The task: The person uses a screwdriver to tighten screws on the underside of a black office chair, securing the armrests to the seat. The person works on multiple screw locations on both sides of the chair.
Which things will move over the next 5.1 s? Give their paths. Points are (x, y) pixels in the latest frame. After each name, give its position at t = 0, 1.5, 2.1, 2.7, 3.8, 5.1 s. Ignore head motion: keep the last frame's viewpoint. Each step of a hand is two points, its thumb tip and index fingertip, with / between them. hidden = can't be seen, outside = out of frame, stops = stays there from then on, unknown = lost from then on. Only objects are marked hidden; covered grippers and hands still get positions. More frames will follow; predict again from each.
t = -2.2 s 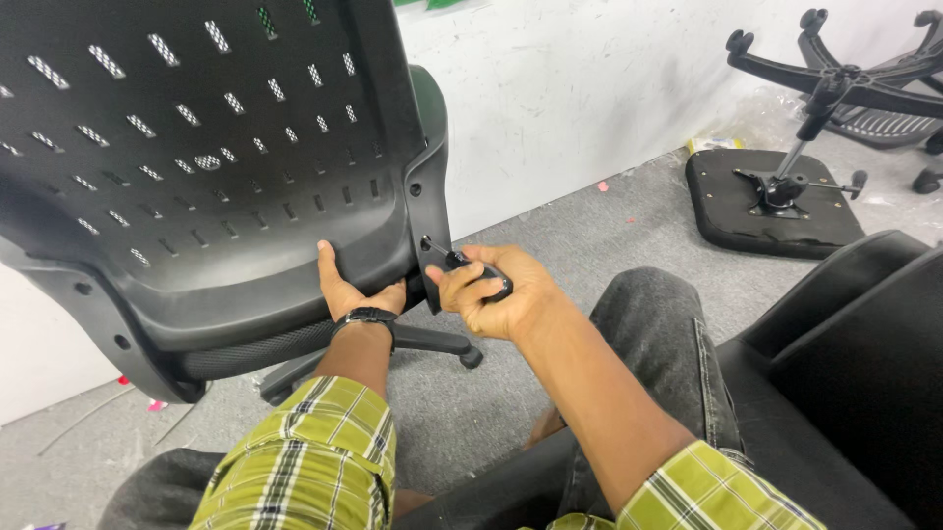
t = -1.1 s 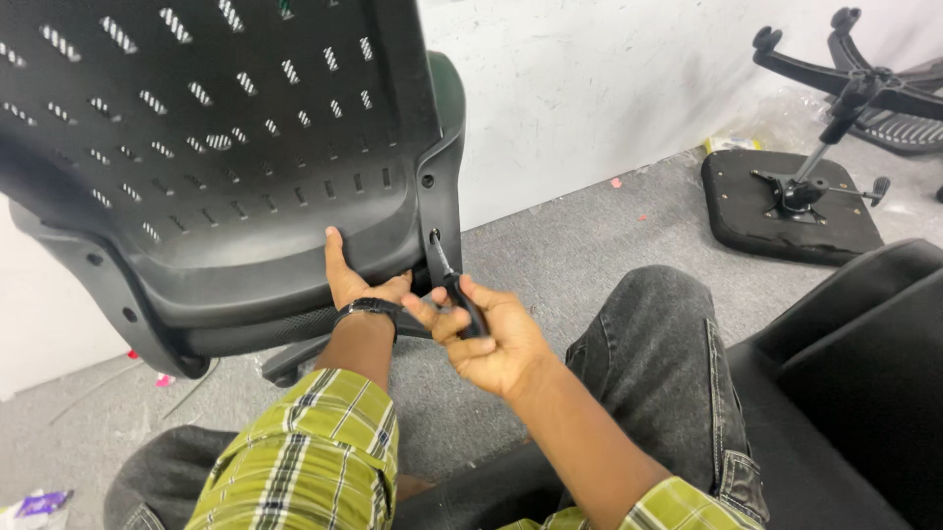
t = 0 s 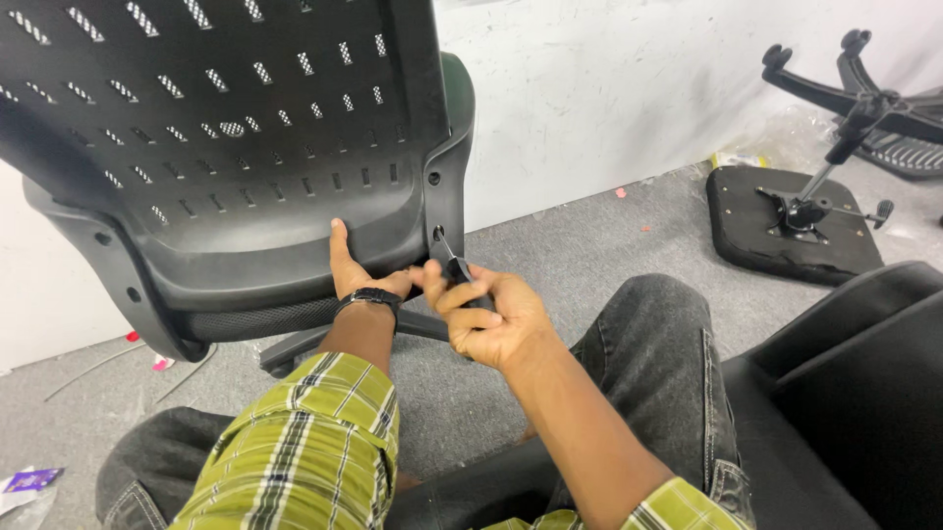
black-handled screwdriver: (458, 271) (454, 262) (466, 293) (458, 277) (453, 304) (449, 304)
right hand: (466, 266)/(432, 267) (461, 271)/(480, 313) (471, 278)/(454, 294) (449, 285)/(472, 312) (426, 353)/(456, 356) (452, 342)/(447, 344)

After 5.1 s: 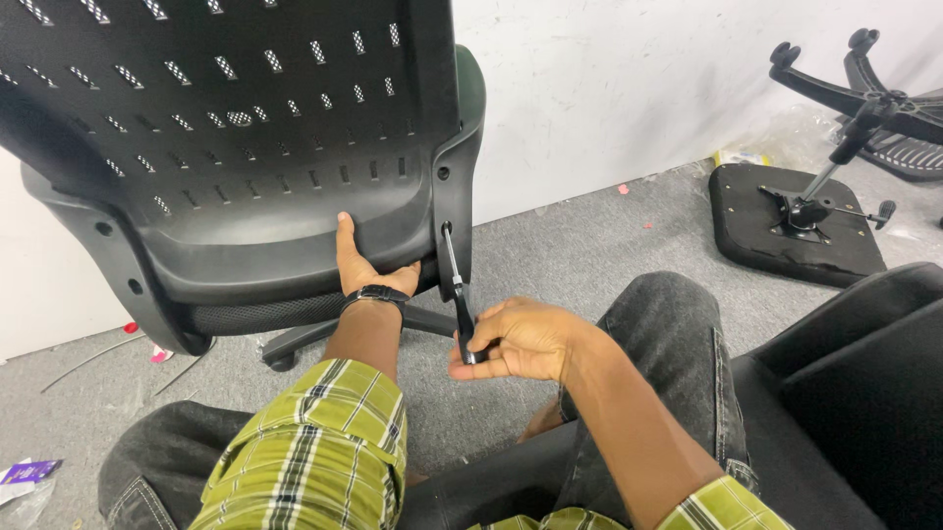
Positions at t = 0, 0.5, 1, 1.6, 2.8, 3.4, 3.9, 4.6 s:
black-handled screwdriver: (461, 299) (452, 293) (443, 289) (460, 293) (464, 279) (451, 290) (467, 295) (444, 173)
left hand: (341, 211)/(364, 220) (343, 211)/(366, 222) (342, 212)/(368, 224) (342, 209)/(365, 219) (341, 210)/(369, 225) (341, 212)/(367, 220) (342, 211)/(367, 220) (337, 217)/(381, 236)
right hand: (463, 337)/(457, 339) (438, 309)/(438, 323) (430, 302)/(437, 318) (478, 325)/(459, 334) (462, 292)/(451, 300) (467, 313)/(444, 325) (441, 325)/(468, 342) (478, 197)/(459, 158)

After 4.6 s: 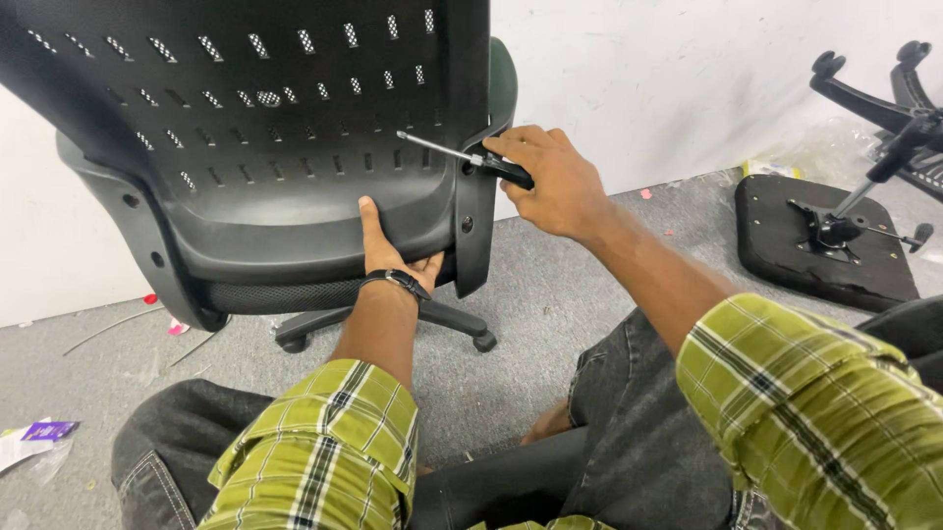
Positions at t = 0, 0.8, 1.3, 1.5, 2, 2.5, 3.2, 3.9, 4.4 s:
black-handled screwdriver: (471, 158) (453, 135) (455, 139) (452, 130) (451, 128) (450, 130) (471, 178) (466, 180) (459, 197)
black office chair with perforated backrest: (284, 150) (305, 150) stops
left hand: (360, 197)/(402, 219) (419, 157)/(402, 192) (417, 99)/(345, 139) (379, 100)/(365, 148) (473, 237)/(469, 227) (478, 234)/(473, 218) (478, 245)/(473, 210) stops
right hand: (505, 184)/(488, 142) (488, 165)/(473, 126) (484, 173)/(474, 136) (481, 170)/(476, 135) (486, 169)/(479, 130) (486, 169)/(478, 126) (480, 221)/(494, 234) (477, 218)/(489, 223) (475, 229)/(488, 224)

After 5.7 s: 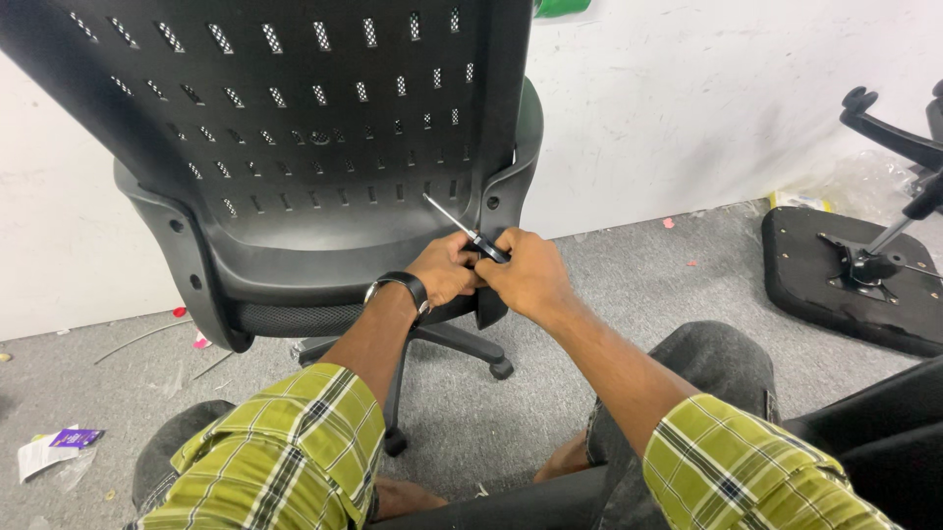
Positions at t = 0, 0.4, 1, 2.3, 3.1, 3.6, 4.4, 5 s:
black-handled screwdriver: (473, 236) (478, 233) (479, 232) (494, 221) (520, 228) (582, 314) (604, 339) (589, 291)
black office chair with perforated backrest: (329, 180) (329, 181) (331, 183) (352, 182) (361, 189) (340, 189) (328, 193) (340, 187)
left hand: (490, 280)/(491, 242) (489, 280)/(484, 237) (487, 279)/(484, 236) (500, 268)/(497, 231) (502, 257)/(496, 240) (497, 244)/(486, 241) (498, 245)/(484, 238) (499, 259)/(485, 236)
right hand: (482, 267)/(499, 266) (486, 264)/(503, 268) (484, 263)/(504, 266) (503, 249)/(515, 252) (523, 261)/(529, 257) (570, 309)/(570, 311) (597, 333)/(598, 336) (579, 286)/(576, 291)

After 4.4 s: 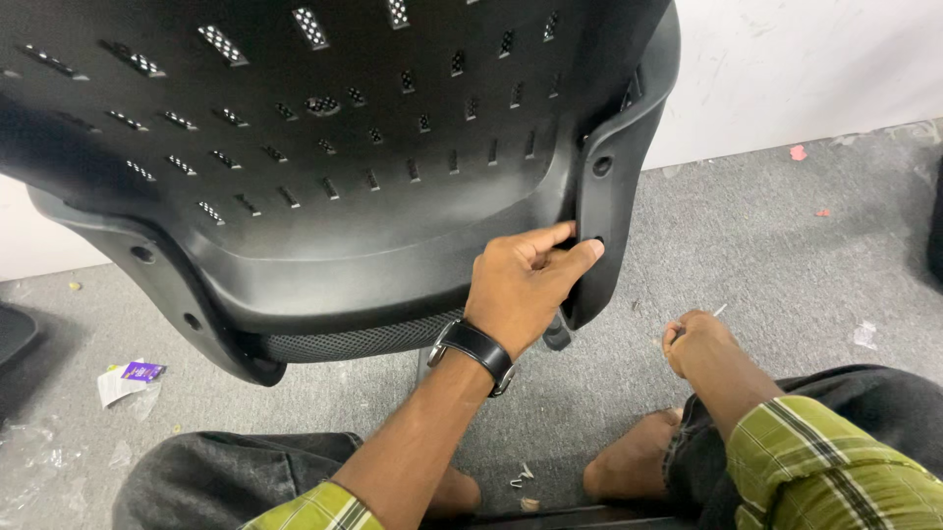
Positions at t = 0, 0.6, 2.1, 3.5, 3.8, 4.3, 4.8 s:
black-handled screwdriver: (698, 324) (700, 279) (699, 55) (691, 41) (696, 42) (680, 105) (556, 211)
black office chair with perforated backrest: (339, 159) (356, 148) (355, 159) (365, 151) (371, 154) (361, 154) (360, 151)
left hand: (595, 251)/(569, 225) (594, 271)/(571, 222) (381, 358)/(285, 258) (374, 348)/(302, 239) (369, 341)/(310, 248) (366, 336)/(307, 251) (440, 345)/(417, 283)
right hand: (690, 314)/(691, 319) (687, 272)/(681, 277) (601, 31)/(656, 26) (599, 24)/(649, 27) (606, 26)/(654, 28) (629, 118)/(653, 83) (537, 266)/(546, 216)

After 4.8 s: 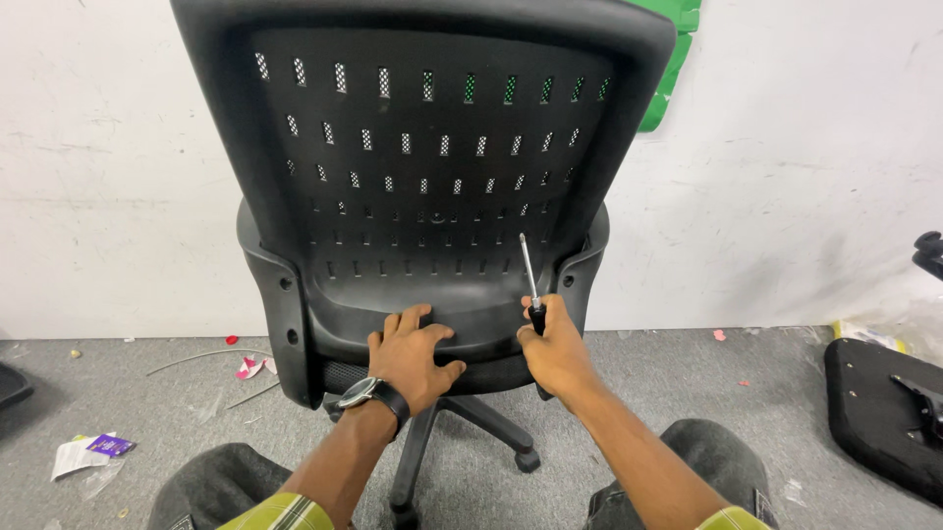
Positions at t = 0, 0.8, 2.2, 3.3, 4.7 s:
black-handled screwdriver: (535, 299) (526, 314) (520, 323) (562, 327) (568, 356)
left hand: (457, 372)/(446, 334) (456, 353)/(448, 332) (455, 348)/(444, 331) (460, 372)/(444, 322) (521, 377)/(502, 356)
right hand: (522, 329)/(529, 303) (517, 343)/(522, 321) (509, 346)/(519, 322) (541, 343)/(589, 326) (538, 356)/(575, 366)

